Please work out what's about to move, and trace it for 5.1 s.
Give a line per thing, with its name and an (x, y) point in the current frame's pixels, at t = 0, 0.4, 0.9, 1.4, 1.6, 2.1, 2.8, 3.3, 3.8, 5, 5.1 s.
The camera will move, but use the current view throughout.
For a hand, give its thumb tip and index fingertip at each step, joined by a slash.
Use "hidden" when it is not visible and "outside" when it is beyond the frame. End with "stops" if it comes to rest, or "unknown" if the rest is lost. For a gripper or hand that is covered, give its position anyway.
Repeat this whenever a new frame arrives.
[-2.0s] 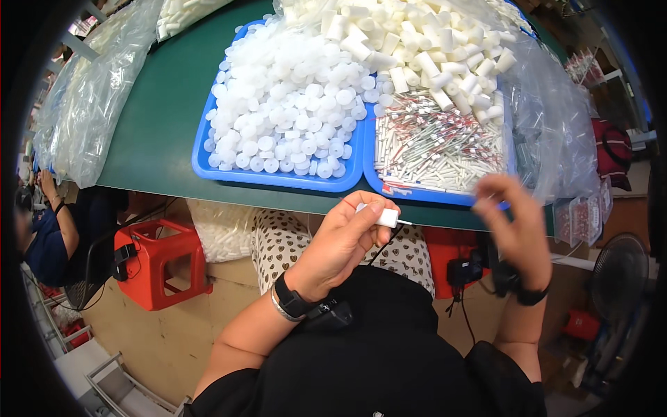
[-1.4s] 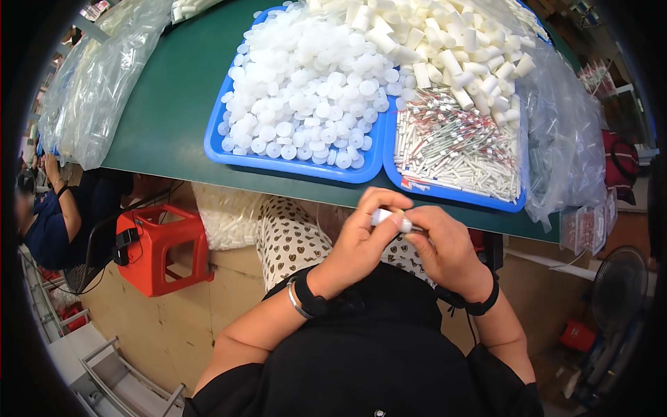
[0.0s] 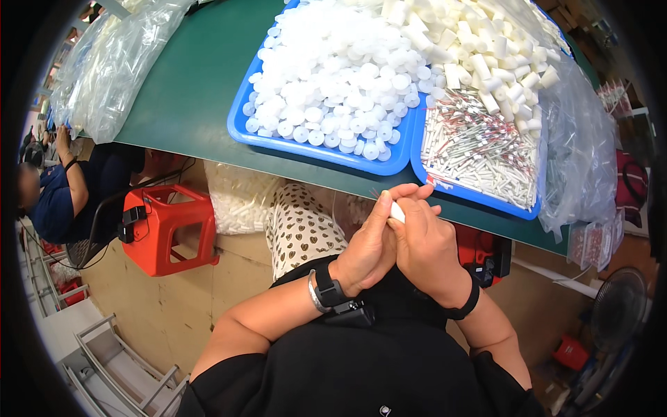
white plastic tube cap: (397, 213) (403, 215) (396, 220) (389, 220) (391, 225) (384, 225) hidden hidden hidden hidden hidden
left hand: (382, 188)/(422, 182) (378, 191)/(414, 182) (378, 187)/(415, 183) (367, 190)/(408, 187) (372, 191)/(413, 194) (345, 190)/(358, 178) (383, 144)/(380, 137) (383, 179)/(404, 187) (384, 179)/(405, 183) (393, 184)/(407, 178) (391, 182)/(405, 177)
right hand: (396, 220)/(400, 202) (395, 221)/(399, 209) (408, 206)/(385, 232) (400, 207)/(382, 232) (401, 206)/(383, 239) (385, 236)/(395, 220) (463, 163)/(466, 156) (442, 210)/(449, 203) (438, 213)/(444, 206) (471, 165)/(471, 165) (469, 166)/(469, 165)

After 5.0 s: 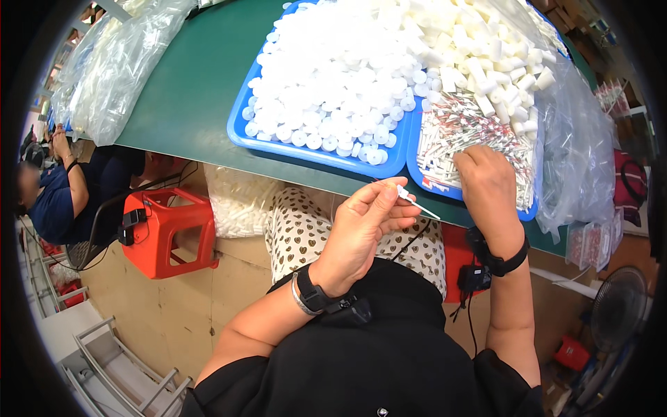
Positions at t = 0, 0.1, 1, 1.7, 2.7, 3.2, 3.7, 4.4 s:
translucent round plastic plug: (400, 191) (399, 190) (390, 181) (386, 180) (405, 198) (408, 196) (416, 187) hidden
thin white applicator with red tip: (420, 207) (419, 206) (417, 195) (412, 194) (420, 215) (421, 215) (433, 208) hidden
small white sleeve: hidden hidden (440, 204) (434, 204) (430, 225) (430, 224) (445, 221) hidden
white plastic tube cap: hidden hidden hidden hidden (478, 98) (484, 99) (446, 198) (432, 223)
left hand: (389, 186)/(403, 181) (387, 185)/(401, 180) (379, 179)/(391, 170) (375, 178)/(388, 170) (398, 195)/(411, 189) (396, 190)/(411, 186) (402, 182)/(422, 179) (428, 226)/(433, 193)
right hand: (467, 167)/(466, 167) (465, 169)/(464, 167) (446, 207)/(449, 203) (441, 208)/(446, 203) (482, 108)/(490, 106) (490, 106)/(495, 100) (454, 207)/(461, 201) (462, 221)/(461, 217)

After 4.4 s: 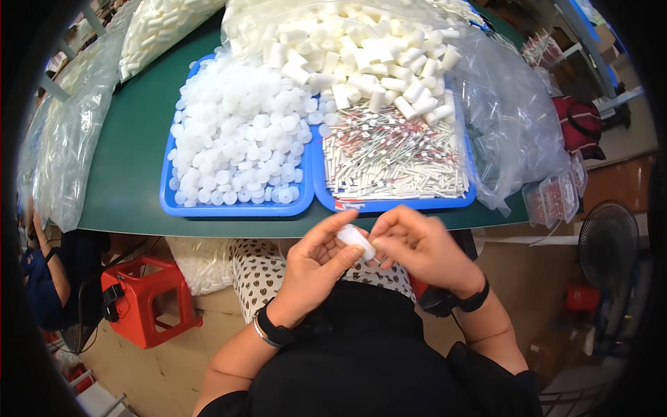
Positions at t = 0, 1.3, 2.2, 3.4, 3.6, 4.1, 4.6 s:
white plastic tube cap: (356, 242) (326, 236) (340, 244) (328, 245) (319, 246) (321, 249) hidden
left hand: (353, 246)/(352, 213) (328, 230)/(334, 226) (319, 229)/(353, 210) (300, 232)/(337, 211) (293, 231)/(329, 212) (307, 245)/(332, 251) (296, 198)/(294, 184)
right hand: (386, 231)/(386, 227) (361, 249)/(361, 230) (339, 250)/(339, 233) (324, 254)/(325, 241) (327, 246)/(321, 257) (323, 260)/(327, 241) (393, 168)/(402, 163)

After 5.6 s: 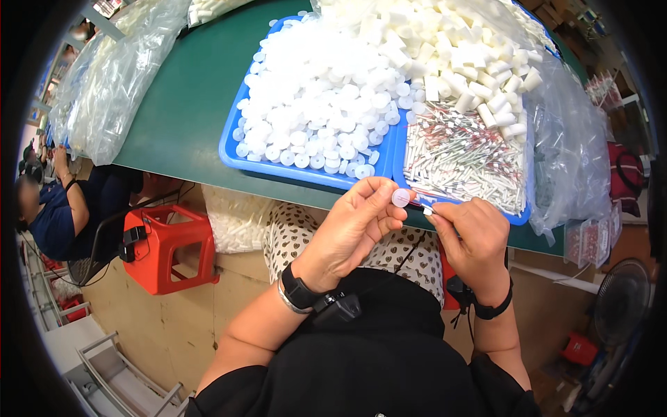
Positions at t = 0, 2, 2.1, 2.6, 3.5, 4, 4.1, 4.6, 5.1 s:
thin white applicator with red tip: (425, 210) (418, 222) (418, 222) (416, 204) (412, 208) (420, 215) (427, 214) (438, 232) (435, 229)
small white sleeve: hidden hidden hidden (440, 216) (423, 214) (430, 221) (437, 223) hidden hidden
white plastic tube cap: hidden hidden hidden hidden hidden hidden (504, 122) (442, 216) (434, 216)
left hand: (389, 186)/(395, 188) (388, 198)/(403, 193) (388, 198)/(403, 193) (380, 189)/(394, 179) (385, 194)/(401, 185) (396, 197)/(414, 192) (400, 198)/(420, 191) (421, 218)/(434, 205) (418, 207)/(430, 205)
right hand: (435, 216)/(442, 210) (458, 184)/(456, 179) (458, 182)/(456, 179) (445, 221)/(447, 215) (487, 128)/(488, 123) (508, 119)/(510, 105) (502, 140)/(504, 126) (446, 223)/(434, 207) (434, 236)/(440, 226)

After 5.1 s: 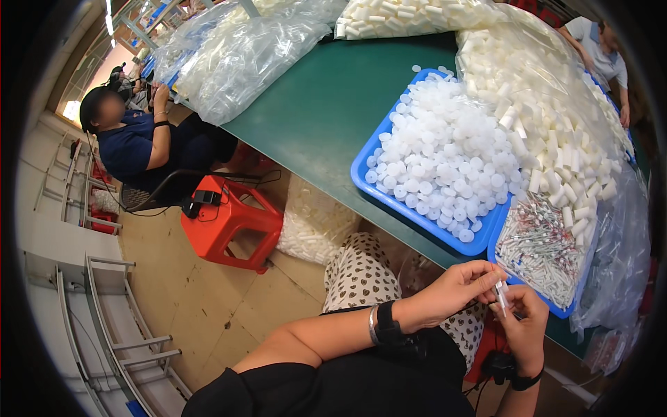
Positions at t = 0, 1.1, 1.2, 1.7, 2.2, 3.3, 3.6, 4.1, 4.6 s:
white plastic tube cap: (502, 289) (491, 303) (490, 303) (486, 291) (494, 290) (483, 284) (487, 295) (486, 294) (482, 292)
left hand: (496, 277)/(504, 278) (500, 294)/(498, 297) (498, 294)/(497, 299) (495, 280)/(497, 287) (501, 282)/(502, 284) (497, 292)/(496, 285) (495, 288)/(508, 289) (481, 273)/(503, 271) (478, 271)/(504, 274)
right hand: (496, 305)/(504, 299) (600, 274)/(606, 258) (601, 275)/(609, 258) (610, 270)/(616, 259) (515, 310)/(523, 294) (501, 303)/(509, 291) (491, 308)/(496, 296) (480, 297)/(492, 283) (475, 292)/(482, 283)

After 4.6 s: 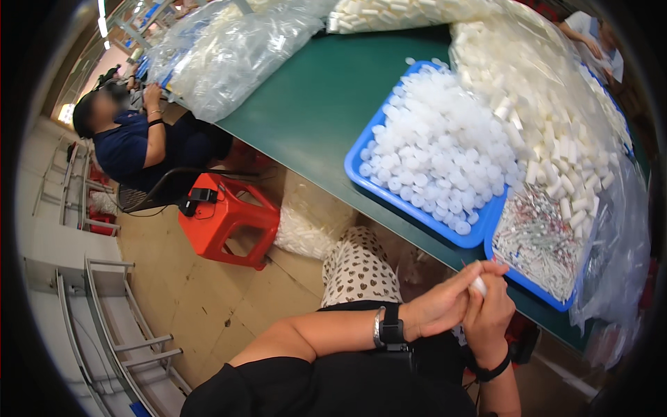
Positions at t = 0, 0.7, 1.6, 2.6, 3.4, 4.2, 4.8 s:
white plastic tube cap: (478, 285) (476, 280) (468, 277) (442, 290) hidden hidden hidden
left hand: (474, 264)/(501, 267) (467, 255)/(497, 263) (462, 246)/(486, 251) (437, 271)/(451, 293) (463, 229)/(465, 226) (484, 259)/(493, 260) (479, 262)/(489, 265)
right hand: (472, 285)/(479, 275) (468, 284)/(479, 271) (461, 284)/(468, 273) (437, 295)/(447, 282) (514, 258)/(518, 256) (535, 267)/(530, 263) (520, 272)/(518, 268)

